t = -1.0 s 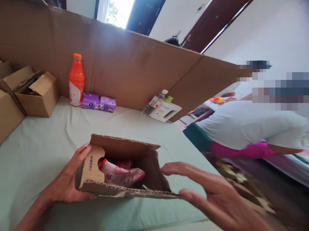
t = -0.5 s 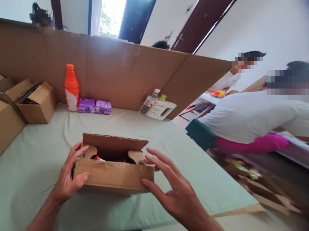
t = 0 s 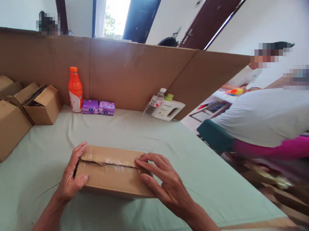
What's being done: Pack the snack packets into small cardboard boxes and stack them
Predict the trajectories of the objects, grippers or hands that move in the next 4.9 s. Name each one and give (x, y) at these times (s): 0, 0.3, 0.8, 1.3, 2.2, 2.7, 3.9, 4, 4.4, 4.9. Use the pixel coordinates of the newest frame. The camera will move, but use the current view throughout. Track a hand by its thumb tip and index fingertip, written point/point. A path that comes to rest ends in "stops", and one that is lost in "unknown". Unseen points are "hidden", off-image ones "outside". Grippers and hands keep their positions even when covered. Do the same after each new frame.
cardboard box with notched end flaps: (115, 171) (116, 171) (116, 169) (99, 171) (18, 138) (18, 137) (10, 142) stops
left hand: (86, 173)/(86, 147) (88, 177)/(90, 152) (91, 189)/(89, 154) (77, 198)/(72, 163) (19, 147)/outside (23, 145)/outside (38, 159)/(40, 153) (43, 160)/(47, 155) (54, 163)/(58, 161) (52, 162)/(56, 159)
right hand: (143, 172)/(136, 163) (147, 188)/(137, 164) (144, 188)/(141, 163) (130, 179)/(123, 159) (75, 162)/(69, 158) (73, 162)/(68, 163) (73, 163)/(69, 164) stops

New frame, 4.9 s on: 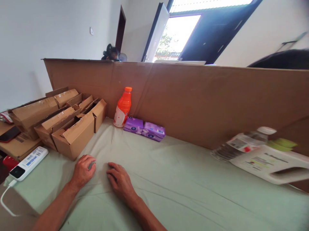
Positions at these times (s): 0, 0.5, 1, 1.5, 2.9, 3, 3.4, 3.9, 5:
left hand: (93, 163)/(97, 162) (94, 162)/(96, 166) (94, 163)/(96, 167) (92, 162)/(95, 166) (75, 153)/(77, 151) (72, 153)/(74, 152) (57, 151)/(44, 145) (63, 151)/(50, 144) (73, 147)/(76, 144)
right hand: (110, 175)/(105, 174) (110, 175)/(105, 175) (110, 175)/(106, 176) (110, 175)/(105, 176) (109, 175)/(105, 174) (109, 175)/(105, 174) (110, 175)/(105, 174) (110, 176)/(105, 176) (97, 134)/(94, 135)

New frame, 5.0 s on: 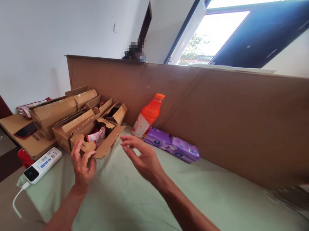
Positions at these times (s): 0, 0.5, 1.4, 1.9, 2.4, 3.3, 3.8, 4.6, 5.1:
cardboard box with notched end flaps: (94, 140) (92, 138) (94, 138) (93, 136) (97, 134) (94, 135) stops
small pink and white snack packet: (97, 136) (95, 134) (168, 147) stops
long red snack packet: hidden hidden (96, 137) (92, 138) (150, 139) (158, 156) stops
right hand: (124, 147)/(119, 147) (104, 128)/(100, 131) (126, 125)/(122, 128) (97, 132)/(95, 135) (169, 129)/(164, 132) (144, 133)/(141, 138) (111, 114)/(114, 118) (112, 119)/(113, 116) (133, 99)/(129, 100)

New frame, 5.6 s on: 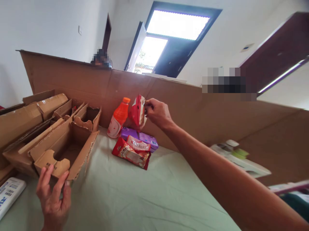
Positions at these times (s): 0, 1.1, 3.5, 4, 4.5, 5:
cardboard box with notched end flaps: (65, 153) (69, 163) stops
wide red snack packet with pale panel: (139, 113) (146, 142) stops
red and yellow rice cracker bag: hidden hidden (70, 95) (165, 131) (177, 169) (168, 164)
left hand: (67, 178)/(69, 174) (61, 184)/(60, 172) (63, 87)/(61, 90) (149, 116)/(143, 119) (166, 155)/(169, 159) (104, 140)/(107, 139)
right hand: (148, 107)/(144, 107) (96, 157)/(92, 157) (94, 156)/(89, 156) unknown

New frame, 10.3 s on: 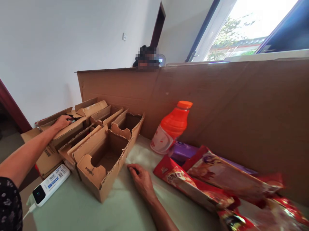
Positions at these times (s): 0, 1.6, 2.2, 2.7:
beige and red Squirrels nut pouch: hidden (63, 118) (69, 118) (70, 102)
left hand: (74, 119)/(72, 117) (63, 108)/(62, 108) (64, 105)/(65, 105) (64, 90)/(62, 87)

